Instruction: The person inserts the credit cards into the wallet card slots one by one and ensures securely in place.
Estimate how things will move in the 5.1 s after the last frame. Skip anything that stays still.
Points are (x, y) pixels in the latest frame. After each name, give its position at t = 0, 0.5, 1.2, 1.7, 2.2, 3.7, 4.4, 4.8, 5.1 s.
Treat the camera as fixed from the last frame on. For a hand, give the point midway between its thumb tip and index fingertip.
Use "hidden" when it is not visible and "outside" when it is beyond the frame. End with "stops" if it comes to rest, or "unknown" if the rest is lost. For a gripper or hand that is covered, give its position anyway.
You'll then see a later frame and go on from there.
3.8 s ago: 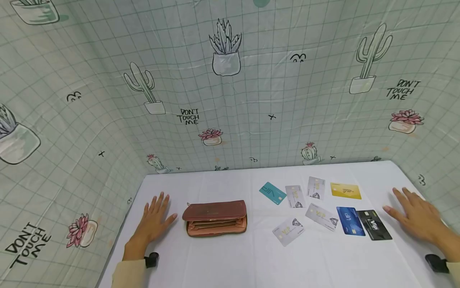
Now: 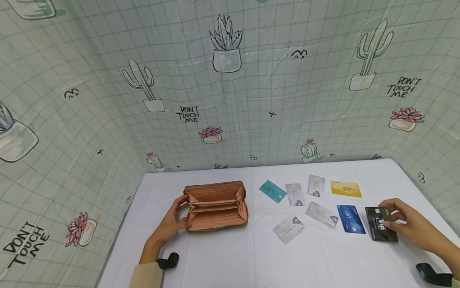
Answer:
black VIP card: (381, 224) (366, 217) (320, 214) (294, 213) (272, 202) (211, 177) (203, 181) (201, 184) (201, 185)
right hand: (379, 213) (366, 207) (322, 202) (296, 201) (275, 191) (213, 171) (205, 176) (201, 179) (201, 181)

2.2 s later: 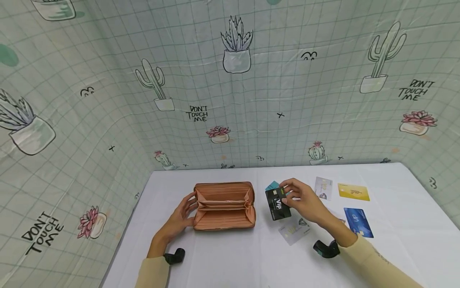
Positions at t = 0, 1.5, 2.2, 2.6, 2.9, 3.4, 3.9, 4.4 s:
black VIP card: (278, 203) (218, 177) (210, 180) (208, 183) stops
right hand: (282, 192) (220, 170) (212, 175) (208, 178) (208, 180) (206, 181) (209, 180) (213, 181)

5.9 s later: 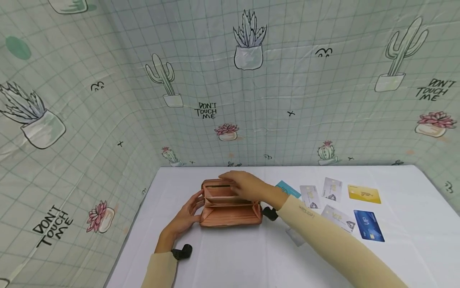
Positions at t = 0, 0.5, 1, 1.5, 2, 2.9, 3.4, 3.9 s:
blue VIP card: (369, 226) (369, 226) (369, 226) (369, 226) (369, 226) (368, 223) (370, 223) (375, 216)
right hand: (226, 182) (287, 177) (346, 195) (375, 207) (378, 220) (371, 222) (373, 226) (385, 216)

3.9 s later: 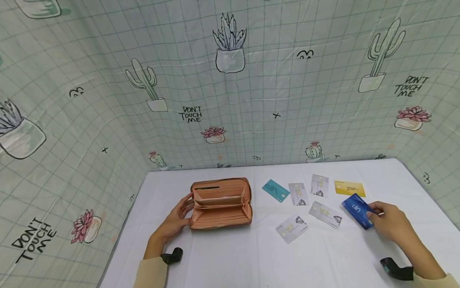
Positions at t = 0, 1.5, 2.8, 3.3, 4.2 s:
blue VIP card: (359, 210) (309, 188) (256, 174) (239, 174) (235, 179)
right hand: (369, 208) (317, 187) (264, 171) (248, 171) (241, 174)

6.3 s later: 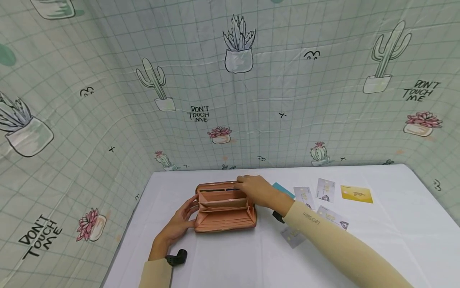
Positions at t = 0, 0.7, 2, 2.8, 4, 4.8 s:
silver VIP card: (333, 218) hidden (330, 218) (333, 218) (303, 199) (268, 191)
right hand: (241, 193) (288, 192) (331, 216) (333, 212) (308, 195) (275, 187)

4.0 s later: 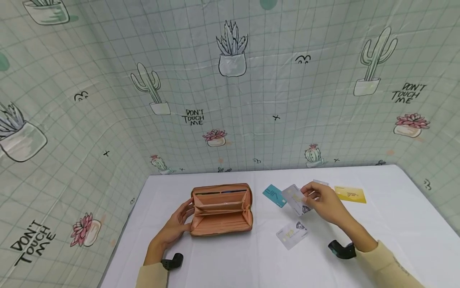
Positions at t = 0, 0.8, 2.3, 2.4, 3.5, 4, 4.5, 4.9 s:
silver VIP card: (297, 200) (262, 193) (213, 187) (213, 187) (207, 191) stops
right hand: (302, 196) (270, 188) (220, 183) (219, 182) (211, 185) stops

